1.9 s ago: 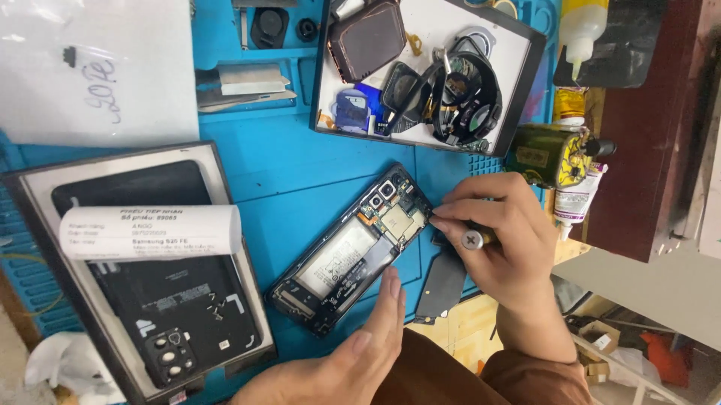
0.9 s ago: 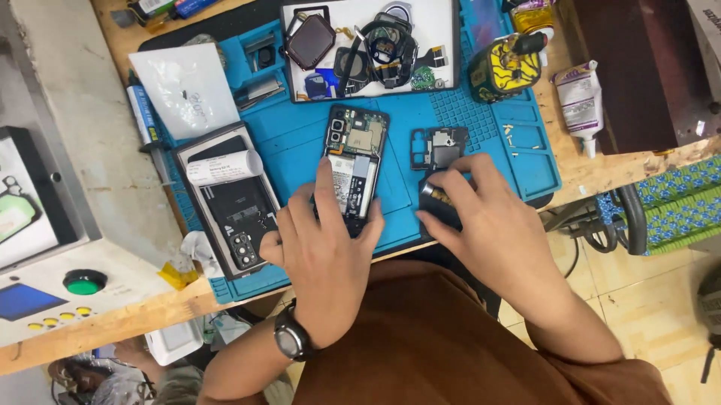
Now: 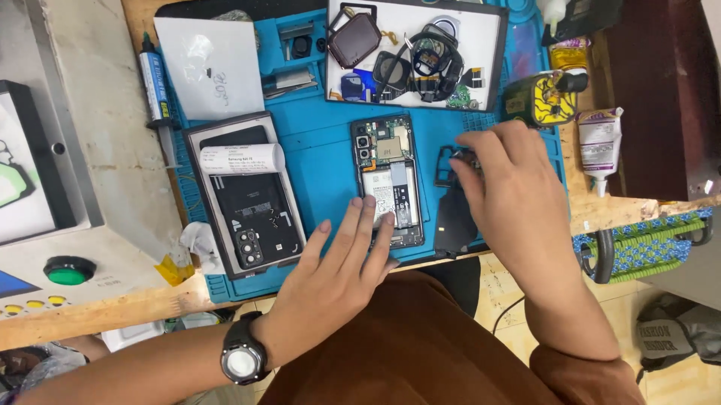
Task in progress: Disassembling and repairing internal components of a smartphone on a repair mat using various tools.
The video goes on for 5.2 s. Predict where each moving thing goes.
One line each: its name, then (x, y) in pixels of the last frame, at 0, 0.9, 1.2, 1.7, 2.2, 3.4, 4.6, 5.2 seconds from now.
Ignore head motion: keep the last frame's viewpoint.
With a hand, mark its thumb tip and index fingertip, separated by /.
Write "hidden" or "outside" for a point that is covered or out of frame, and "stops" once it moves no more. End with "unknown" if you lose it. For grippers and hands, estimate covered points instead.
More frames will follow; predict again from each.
opened smartphone: (388, 182) (383, 172) (382, 169) (384, 167) (386, 169) (382, 166) (384, 169) (386, 173)
left hand: (396, 262)/(390, 217) (373, 249)/(377, 207) (374, 240)/(379, 197) (372, 234)/(379, 197) (377, 230)/(383, 198) (371, 236)/(379, 196) (374, 241)/(380, 200) (379, 243)/(382, 204)
right hand: (451, 163)/(460, 145) (385, 135)/(388, 119) (386, 139)/(386, 124) (387, 137)/(387, 124) (403, 123)/(404, 118) (394, 130)/(395, 128) stops

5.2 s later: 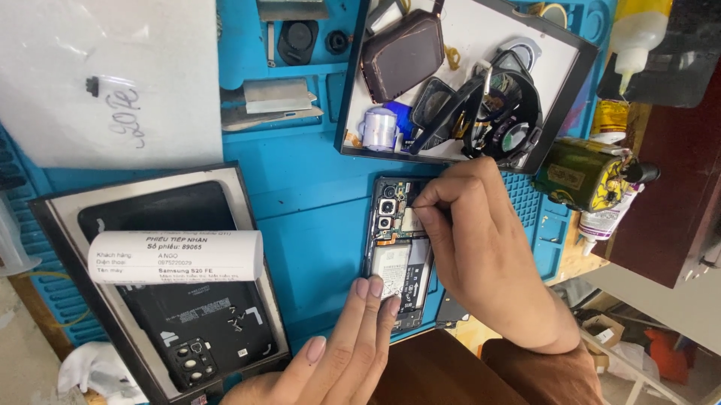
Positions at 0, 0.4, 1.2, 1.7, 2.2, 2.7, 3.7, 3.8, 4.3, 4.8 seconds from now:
opened smartphone: (400, 254) (400, 254) (397, 255) (422, 316) (427, 309) (385, 347) (339, 319) (338, 316) (334, 298) (329, 302)
long orange and black pin tool: hidden hidden hidden hidden outside outside (629, 396) outside (569, 345) (522, 365)
left hand: (389, 355)/(392, 296) (387, 353)/(391, 296) (384, 370)/(388, 303) (433, 333)/(404, 281) (426, 319)/(449, 284) (356, 371)/(434, 306) (376, 344)/(385, 280) (378, 341)/(383, 278) (369, 331)/(383, 261) (365, 286)/(380, 266)
right hand: (424, 207)/(429, 203) (423, 206)/(427, 203) (427, 208)/(430, 207) (643, 343)/(630, 310) outside outside (622, 397)/outside (592, 403)/(647, 399) (489, 315)/(500, 302) (445, 312)/(450, 303)

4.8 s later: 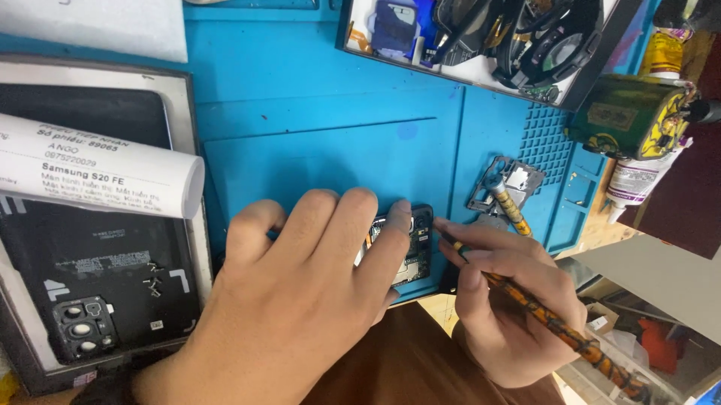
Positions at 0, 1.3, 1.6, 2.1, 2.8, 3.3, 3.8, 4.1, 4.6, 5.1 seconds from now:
opened smartphone: (332, 250) (322, 256) (324, 253) (328, 252) (329, 250) (334, 253) (332, 254) (337, 256) (333, 264) (339, 261)
long orange and black pin tool: (558, 326) (572, 319) (586, 301) (586, 278) (583, 320) (602, 267) (597, 248) stops
left hand: (375, 233)/(394, 212) (369, 232)/(390, 216) (367, 237)/(391, 212) (377, 278)/(390, 208) (383, 271)/(395, 207) (382, 290)/(397, 206) (381, 300)/(386, 221) (386, 298)/(398, 214) (377, 297)/(422, 220) (382, 295)/(425, 221)
right hand: (466, 266)/(472, 258) (465, 261)/(472, 250) (474, 254)/(481, 244) (477, 250)/(484, 240) (468, 257)/(471, 247) (488, 246)/(482, 227) (486, 237)/(467, 233) (490, 234)/(470, 230) (490, 236)/(475, 227) (495, 239)/(477, 228)

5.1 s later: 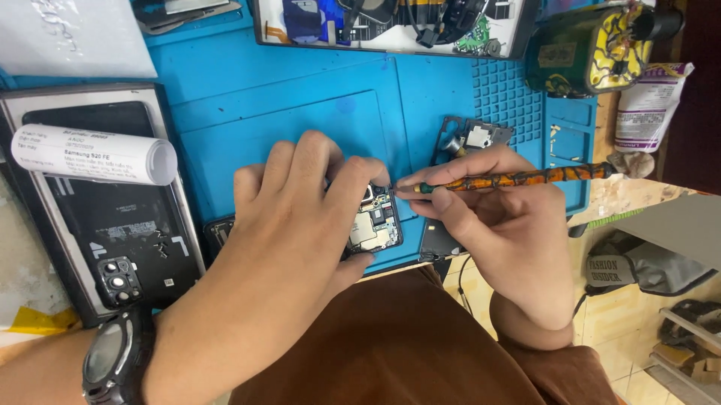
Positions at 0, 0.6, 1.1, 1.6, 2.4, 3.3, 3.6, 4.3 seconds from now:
opened smartphone: (306, 227) (308, 229) (352, 232) (350, 256) (324, 272) (308, 276) (301, 287) (289, 291)
long orange and black pin tool: (520, 179) (552, 228) (614, 335) (561, 334) (584, 157) (567, 134) stops
left hand: (359, 261)/(374, 185) (364, 259)/(383, 186) (370, 264)/(385, 198) (381, 297)/(362, 242) (369, 304)/(381, 219) (374, 326)/(359, 219) (374, 333)/(356, 229) (364, 331)/(342, 231)
right hand: (435, 192)/(425, 186) (461, 221)/(460, 210) (515, 298)/(530, 290) (473, 314)/(499, 295) (558, 203)/(587, 236) outside unknown

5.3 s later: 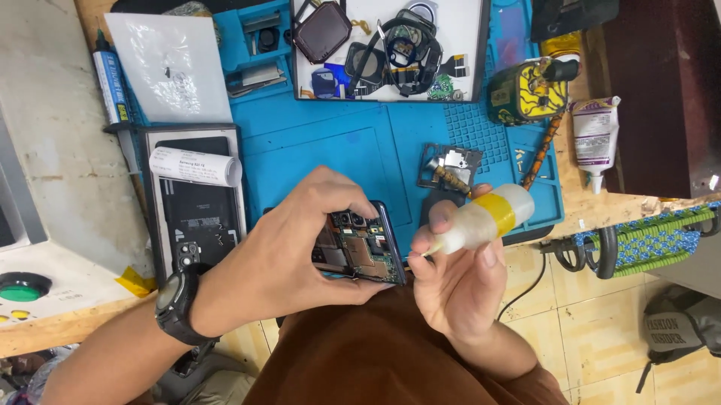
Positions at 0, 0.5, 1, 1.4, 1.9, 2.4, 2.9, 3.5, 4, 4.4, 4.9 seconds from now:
needle-tip squeeze bottle with yellow band: (491, 215) (486, 214) (502, 226) (500, 223) (511, 233) (506, 219) (504, 221) (498, 220) (494, 218) (494, 219) (493, 231)
left hand: (379, 289)/(371, 212) (376, 288)/(368, 212) (377, 287)/(369, 210) (377, 285)/(370, 210) (375, 273)/(364, 197) (380, 280)/(372, 209) (373, 273)/(368, 210) (374, 279)/(366, 208) (372, 273)/(368, 207) (371, 270)/(367, 205) (374, 266)/(364, 201)
right hand: (480, 246)/(482, 195) (477, 246)/(474, 194) (480, 256)/(494, 198) (474, 253)/(490, 198) (474, 260)/(503, 204) (417, 246)/(489, 199) (412, 246)/(486, 206) (421, 247)/(483, 208) (423, 242)/(483, 198) (422, 244)/(481, 198) (409, 242)/(480, 214)

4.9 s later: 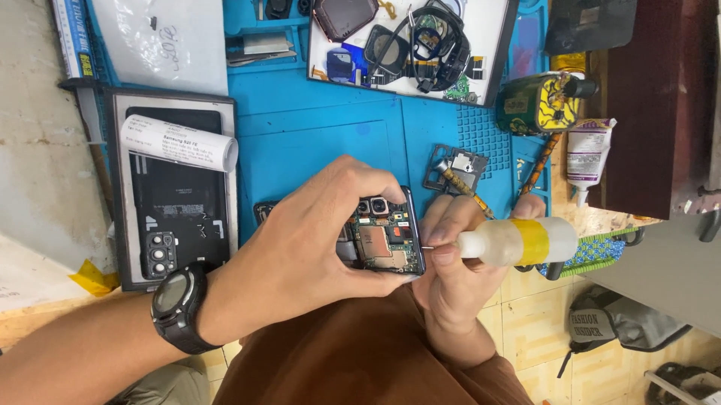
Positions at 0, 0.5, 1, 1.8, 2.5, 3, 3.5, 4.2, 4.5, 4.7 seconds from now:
opened smartphone: (345, 233) (344, 230) (347, 238) (339, 244) (322, 226) (322, 225) (327, 226) (345, 220) (340, 204) (345, 211)
needle-tip squeeze bottle with yellow band: (524, 242) (525, 235) outside outside hidden hidden hidden hidden hidden hidden
small SIM card tray: hidden hidden hidden hidden hidden (410, 222) (412, 224) (436, 211) (450, 208) (455, 224)
left hand: (395, 271)/(395, 202) (387, 265)/(395, 200) (400, 280)/(395, 202) (403, 282)/(396, 211) (386, 252)/(393, 200) (386, 247)/(391, 187) (387, 249)/(393, 194) (399, 254)/(377, 167) (398, 242)/(353, 146) (400, 253)/(355, 155)
right hand: (439, 248)/(508, 224) (441, 243)/(508, 215) (622, 56)/(625, 21) outside (408, 240)/(403, 241) (415, 226)/(410, 228) (420, 220)/(411, 230) (444, 208)/(434, 216) (457, 216)/(449, 199) (459, 243)/(457, 218)

